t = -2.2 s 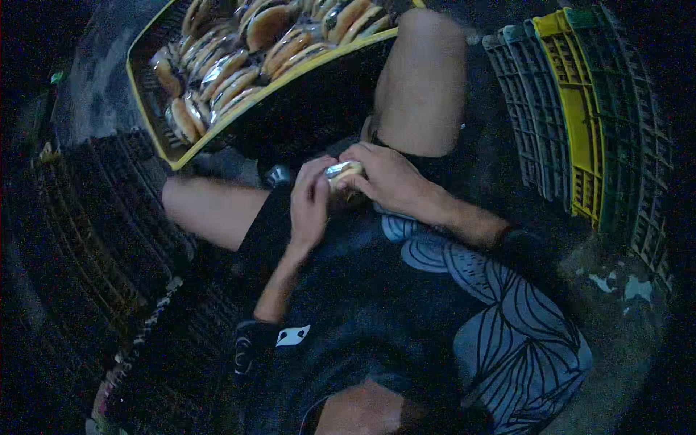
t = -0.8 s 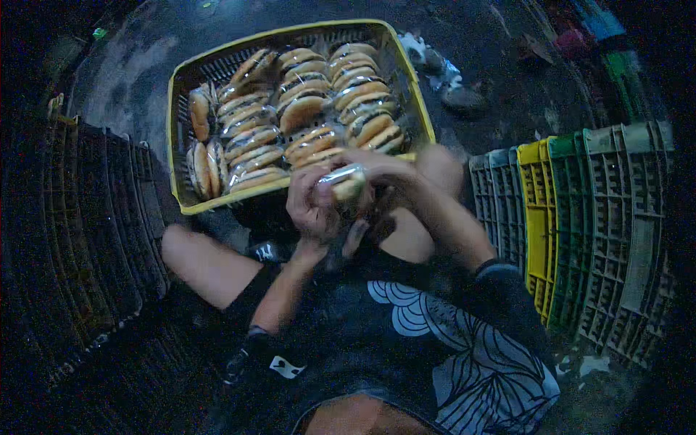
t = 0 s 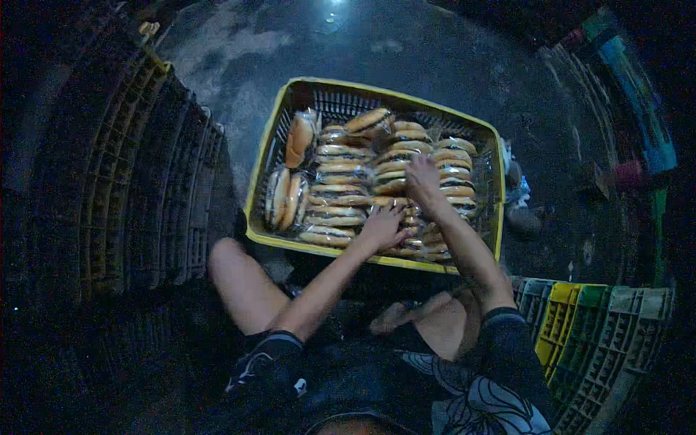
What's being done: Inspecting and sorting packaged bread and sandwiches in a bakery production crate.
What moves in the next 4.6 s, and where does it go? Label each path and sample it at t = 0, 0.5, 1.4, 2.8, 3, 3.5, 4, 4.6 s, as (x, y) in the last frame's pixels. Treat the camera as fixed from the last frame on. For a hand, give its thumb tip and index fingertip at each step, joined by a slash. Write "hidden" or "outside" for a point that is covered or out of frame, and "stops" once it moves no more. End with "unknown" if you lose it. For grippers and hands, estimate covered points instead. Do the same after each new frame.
plastic-wrapped filled bun: (391, 202) (380, 211) stops
plastic-wrapped filled bun: (396, 171) (385, 323) (378, 358) (380, 351) (433, 353) (387, 326) (389, 317) (391, 186)
left hand: (398, 233)/(389, 207) (380, 352)/(369, 293) (371, 330)/(378, 323) (387, 359)/(384, 341) (433, 369)/(426, 341) (375, 326)/(374, 308) (399, 342)/(391, 314) (394, 180)/(396, 169)
right hand: (396, 171)/(399, 164) (422, 309)/(416, 302) (400, 337)/(396, 323) (377, 366)/(390, 345) (458, 332)/(475, 318) (451, 338)/(453, 337) (396, 302)/(391, 288) (415, 248)/(426, 232)

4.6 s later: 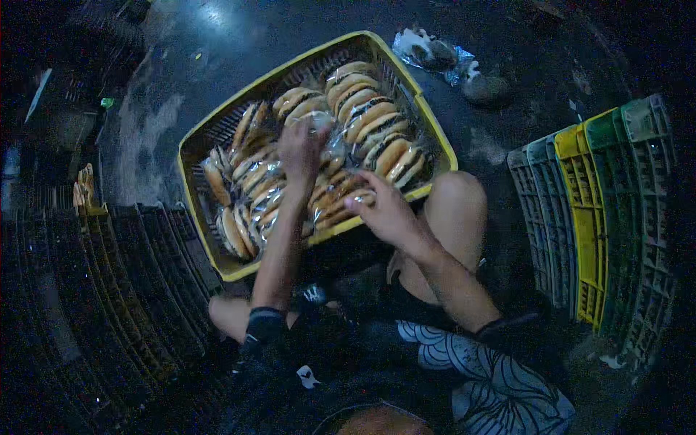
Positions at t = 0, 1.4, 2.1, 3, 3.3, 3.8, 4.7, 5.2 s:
plastic-wrapped filled bun: (324, 144) (309, 144) stops
plastic-wrapped filled bun: (308, 110) (375, 311) (376, 308) (362, 296) (361, 302) (413, 285) (387, 260) (325, 160)
left hand: (314, 141)/(311, 129) (354, 357)/(352, 306) (320, 327)/(339, 315) (351, 311)/(338, 293) (361, 302)/(367, 296) (426, 292)/(420, 274) (383, 302)/(364, 271) (282, 149)/(287, 141)
right hand: (351, 201)/(360, 175) (383, 312)/(376, 316) (362, 325)/(350, 300) (369, 307)/(356, 294) (367, 317)/(368, 300) (479, 242)/(489, 231) (377, 255)/(373, 243) (344, 178)/(352, 156)

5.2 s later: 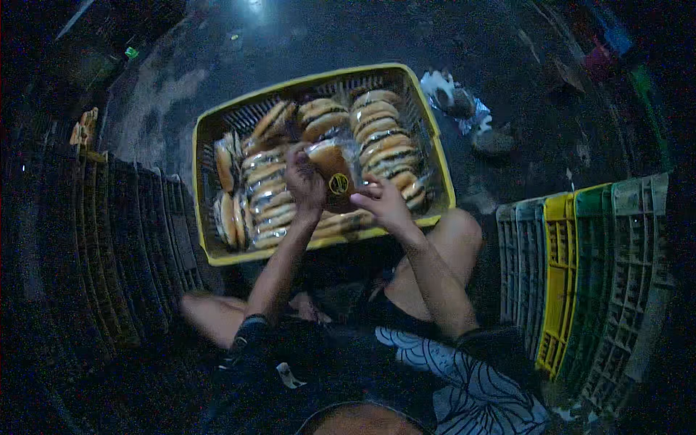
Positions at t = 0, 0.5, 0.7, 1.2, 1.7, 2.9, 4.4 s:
plastic-wrapped filled bun: (335, 174) (323, 139) stops
plastic-wrapped filled bun: (325, 124) (325, 124) (325, 124) (332, 117) (357, 177) (361, 335) (380, 293)
plastic-wrapped filled bun: (273, 121) (273, 121) (267, 115) (260, 126) stops
left hand: (310, 155)/(312, 148) (316, 121)/(311, 107) (259, 121)/(259, 106) (302, 114)/(302, 96) (329, 204)/(304, 177) (349, 297)/(356, 288) (357, 276)/(366, 276)
right hand: (355, 196)/(365, 178) (371, 195)/(379, 177) (362, 206)/(366, 191) (354, 218)/(359, 200) (396, 208)/(389, 181) (365, 307)/(361, 298) (458, 305)/(462, 302)

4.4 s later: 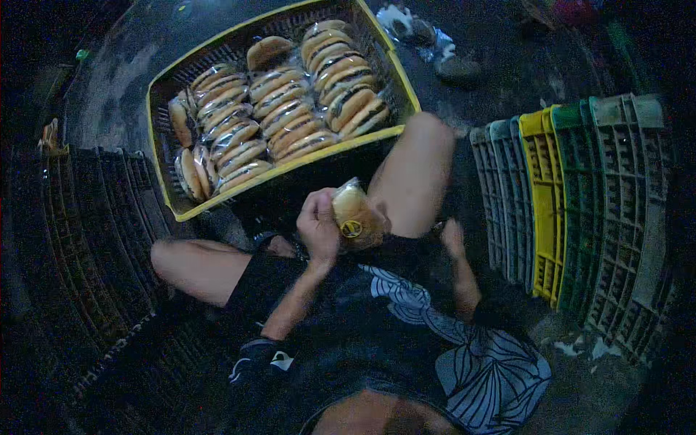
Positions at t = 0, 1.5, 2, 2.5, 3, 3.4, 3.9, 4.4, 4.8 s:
plastic-wrapped filled bun: (356, 215) (272, 64) stops
plastic-wrapped filled bun: (270, 51) (282, 51) (296, 35) (325, 200) (354, 194) (341, 221) (342, 234) (343, 249) (371, 245)
left hand: (326, 193)/(336, 195) (264, 46)/(263, 32) (288, 81)/(286, 68) (326, 244)/(281, 173) (313, 256)/(298, 180) (325, 236)/(315, 189) (320, 212)/(319, 201) (329, 237)/(328, 234) (370, 233)/(363, 224)
right hand: (443, 232)/(447, 230) (310, 102)/(316, 89) (373, 71)/(345, 71) (384, 234)/(376, 189) (382, 210)/(378, 212) (347, 183)/(335, 178) (334, 207)/(335, 195) (342, 248)/(334, 226) (403, 226)/(414, 207)

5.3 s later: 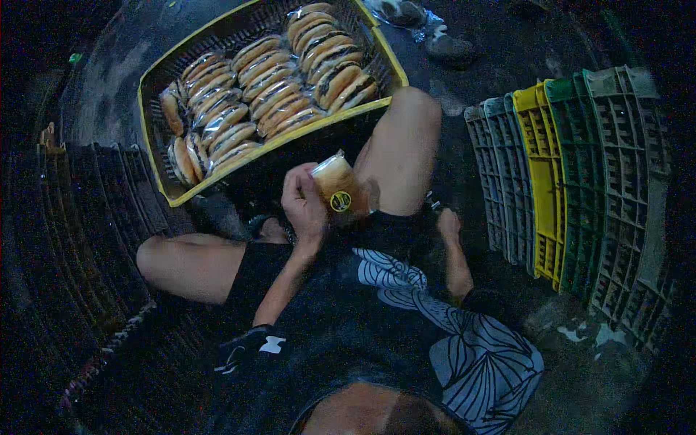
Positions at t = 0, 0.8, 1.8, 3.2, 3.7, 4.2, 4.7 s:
plastic-wrapped filled bun: (341, 188) (329, 181) (247, 41) stops
plastic-wrapped filled bun: (353, 92) (353, 92) (330, 125) (321, 207) (322, 243) (332, 232) (347, 229)
left hand: (316, 169)/(320, 166) (311, 175)/(303, 162) (321, 125)/(317, 118) (287, 219)/(296, 176) (303, 215)/(306, 197) (303, 203)/(295, 185) (332, 218)/(334, 217)
right hand: (444, 213)/(447, 216) (318, 152)/(312, 147) (359, 95)/(387, 90) (367, 195)/(358, 201) (318, 204)/(313, 189) (311, 201)/(311, 190) (353, 218)/(362, 202)

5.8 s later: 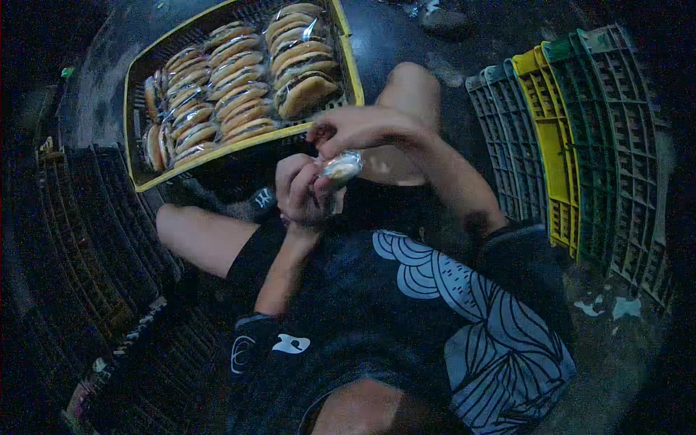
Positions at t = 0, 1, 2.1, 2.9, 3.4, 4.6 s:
plastic-wrapped filled bun: (343, 171) (304, 115) hidden (306, 115) stops
plastic-wrapped filled bun: (308, 96) (300, 87) (297, 168) (312, 224) (340, 210) (321, 180)
left hand: (330, 178)/(320, 165) (336, 92)/(328, 94) (278, 203)/(256, 154) (283, 205)/(282, 179) (292, 178)/(283, 159) (291, 161)/(293, 157)
right hand: (323, 156)/(321, 144) (292, 63)/(291, 59) (320, 149)/(319, 139) (298, 176)/(297, 168) (304, 168)/(305, 159) (450, 178)/(454, 181)

